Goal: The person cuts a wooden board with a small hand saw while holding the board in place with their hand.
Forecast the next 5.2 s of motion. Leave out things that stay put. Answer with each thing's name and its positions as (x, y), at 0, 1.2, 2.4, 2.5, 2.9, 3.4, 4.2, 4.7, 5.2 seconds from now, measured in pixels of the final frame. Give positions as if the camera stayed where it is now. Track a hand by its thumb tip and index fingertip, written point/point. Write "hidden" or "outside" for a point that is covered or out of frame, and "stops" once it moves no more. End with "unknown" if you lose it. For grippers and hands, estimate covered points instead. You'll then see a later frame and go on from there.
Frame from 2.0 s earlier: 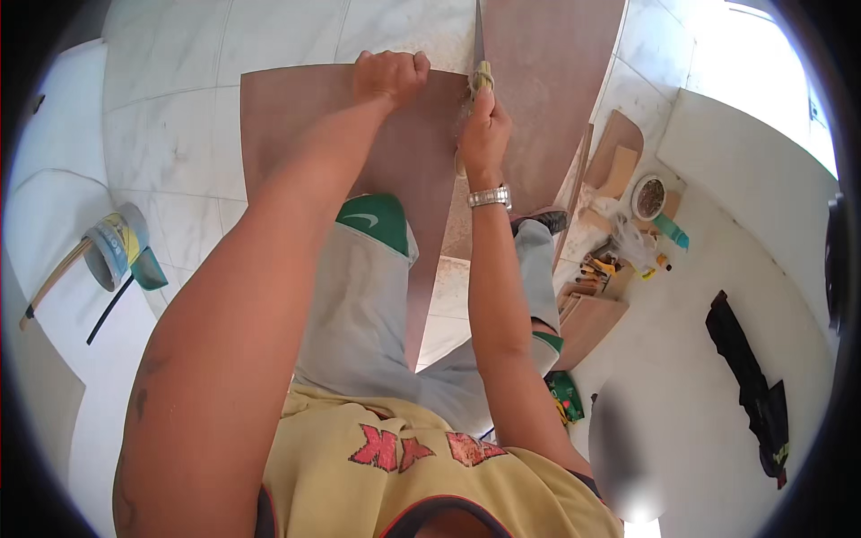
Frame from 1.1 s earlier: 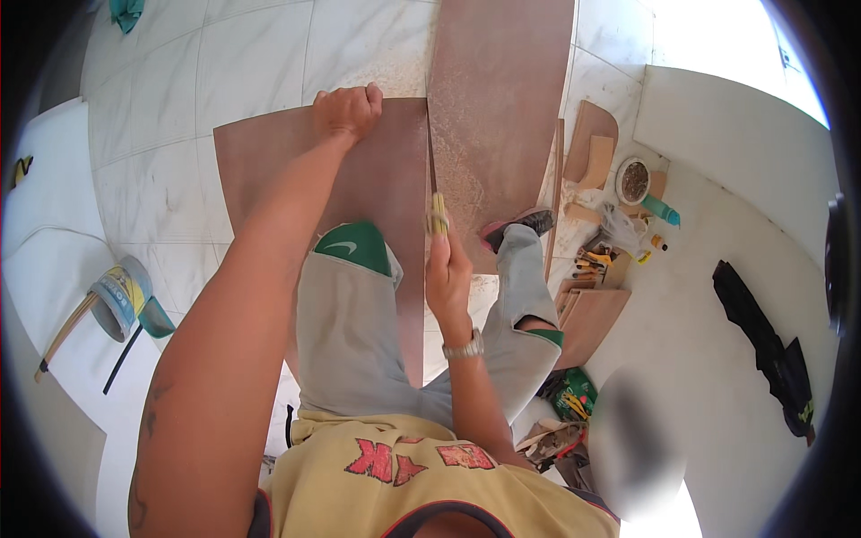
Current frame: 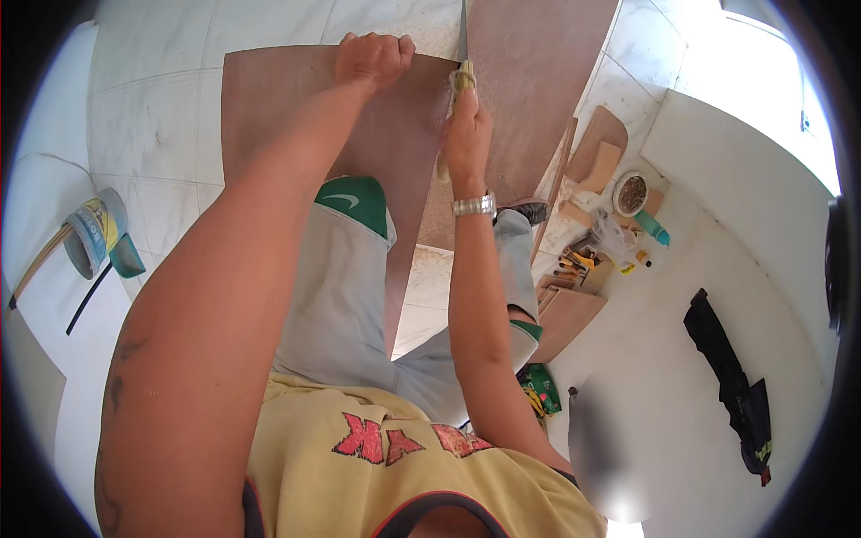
small hand saw with yellowish handle: (465, 67) (439, 183) (454, 51) (446, 53) (465, 38) (458, 112) (439, 194) stops
left hand: (407, 39)/(387, 62) (389, 42)/(372, 65) (398, 41)/(389, 50) (389, 52)/(378, 69) (405, 34)/(388, 55) (400, 35)/(383, 53) (389, 40)/(371, 63) stops
right hand: (468, 93)/(445, 96) (434, 223)/(435, 201) (458, 70)/(452, 75) (449, 72)/(443, 77) (464, 55)/(455, 62) (458, 143)/(442, 149) (441, 216)/(436, 199) (445, 213)/(427, 208) (441, 223)/(430, 207)

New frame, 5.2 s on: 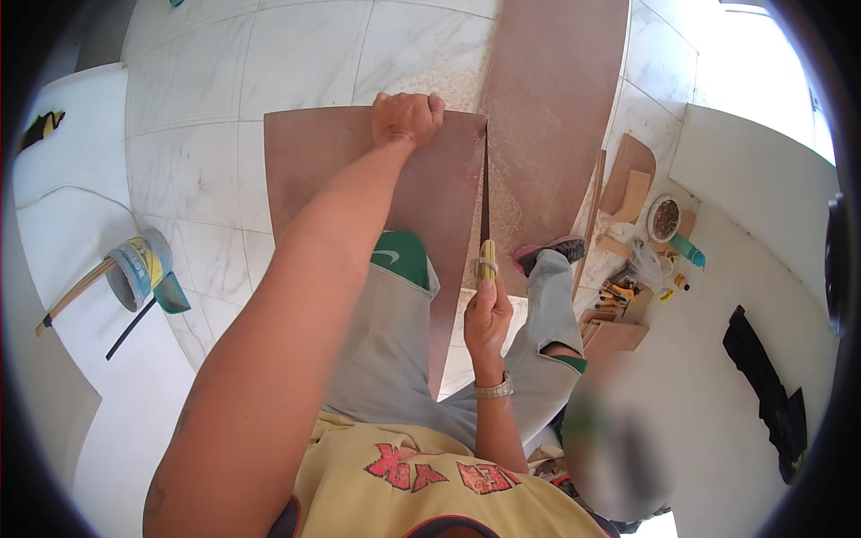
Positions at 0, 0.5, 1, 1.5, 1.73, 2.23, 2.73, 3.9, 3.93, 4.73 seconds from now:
small hand saw with yellowish handle: (487, 243) (485, 115) (481, 207) (485, 208) (493, 161) (496, 150) (498, 139) (488, 127) (491, 152) (490, 217)
left hand: (431, 100)/(416, 120) (437, 101)/(425, 120) (428, 99)/(415, 116) (430, 100)/(417, 121) (435, 97)/(422, 119) (429, 96)/(416, 118) (435, 94)/(419, 116) (441, 104)/(425, 103) (441, 101)/(424, 105) (445, 104)/(417, 122)
right hand: (487, 275)/(477, 260) (490, 136)/(483, 130) (483, 239)/(467, 245) (487, 244)/(482, 228) (498, 197)/(488, 192) (490, 190)/(487, 177) (496, 176)/(489, 169) (484, 156)/(477, 145) (484, 185)/(479, 170) (495, 246)/(484, 232)

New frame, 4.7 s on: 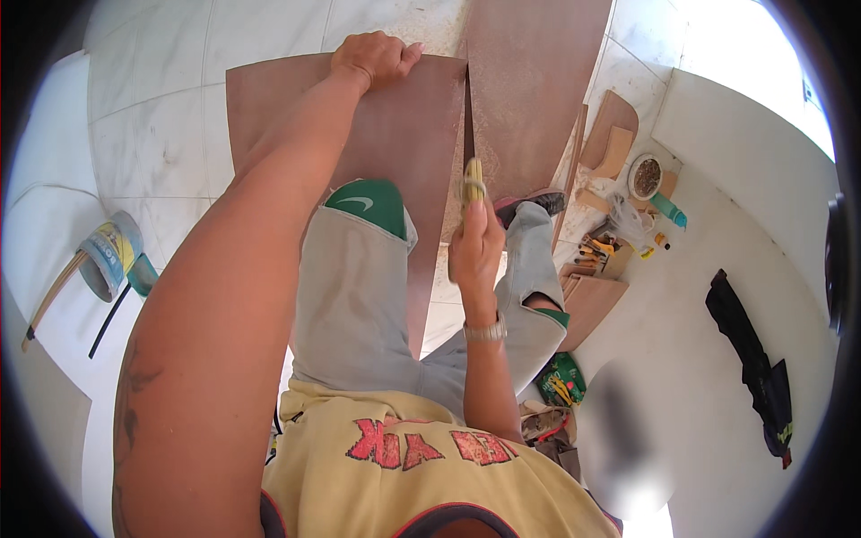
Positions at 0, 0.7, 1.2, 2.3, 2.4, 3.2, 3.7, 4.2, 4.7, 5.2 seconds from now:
small hand saw with yellowish handle: (474, 163) (485, 57) (475, 68) (470, 129) (477, 201) (481, 202) (473, 201) (476, 190) (471, 177) (469, 155)
right hand: (479, 193)/(467, 178) (485, 103)/(468, 109) (482, 110)/(477, 98) (479, 153)/(462, 147) (483, 217)/(467, 200) (487, 226)/(470, 208) (478, 218)/(462, 204) (481, 203)/(463, 196) (472, 206)/(467, 184) (470, 185)/(465, 168)

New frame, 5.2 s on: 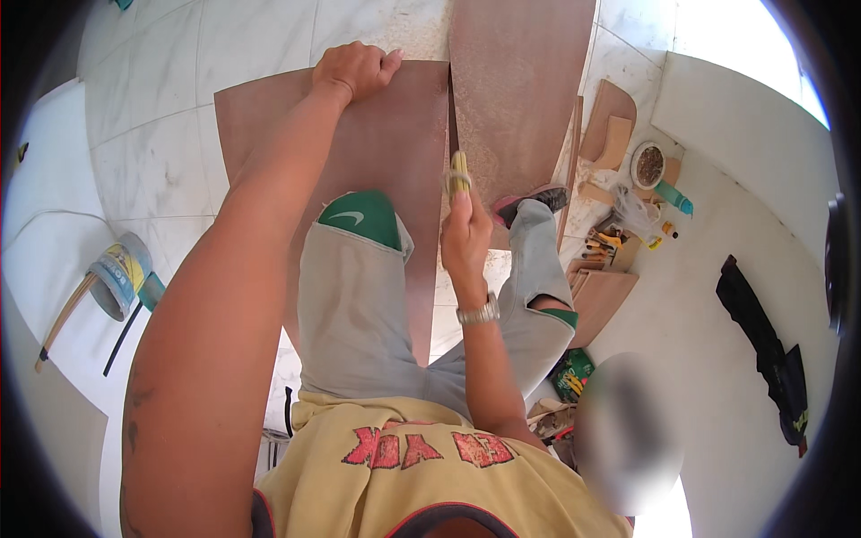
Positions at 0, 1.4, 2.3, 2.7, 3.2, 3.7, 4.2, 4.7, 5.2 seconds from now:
small hand saw with yellowish handle: (459, 157) (457, 76) (469, 57) (462, 148) (454, 140) (453, 143) (460, 154) (455, 124) (454, 118)
right hand: (461, 187)/(456, 171) (452, 119)/(454, 103) (472, 87)/(458, 111) (467, 184)/(456, 171) (460, 178)/(459, 161) (458, 181)/(457, 163) (469, 185)/(448, 187) (459, 156)/(450, 158) (460, 152)/(453, 142)

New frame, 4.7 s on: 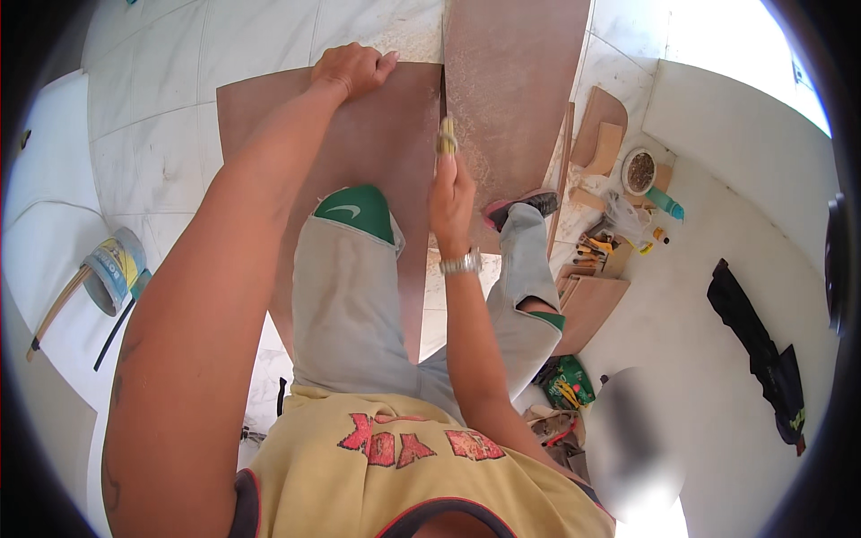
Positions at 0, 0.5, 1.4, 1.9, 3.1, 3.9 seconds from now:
small hand saw with yellowish handle: (447, 124) (447, 117) (449, 233) (443, 214) (460, 100) (517, 127)
right hand: (450, 154)/(442, 157) (452, 151)/(445, 142) (450, 261)/(447, 236) (445, 237)/(450, 211) (458, 145)/(443, 155) (522, 163)/(500, 156)

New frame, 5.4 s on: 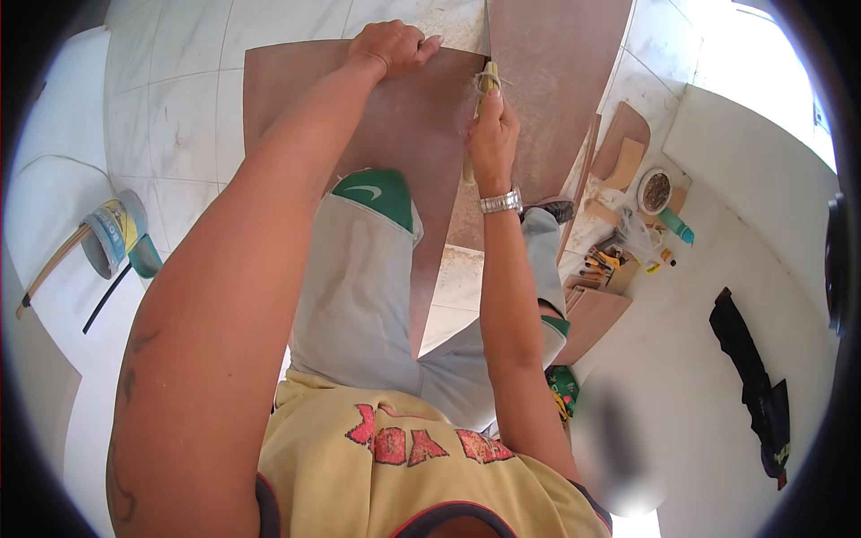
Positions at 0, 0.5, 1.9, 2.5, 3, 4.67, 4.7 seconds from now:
small hand saw with yellowish handle: (490, 69) (494, 67) (477, 112) (477, 170) (477, 147) (475, 178) (477, 155)
right hand: (492, 98)/(471, 101) (493, 106)/(473, 115) (475, 148)/(478, 127) (481, 190)/(468, 174) (479, 179)/(469, 162) (480, 214)/(472, 189) (483, 183)/(471, 166)

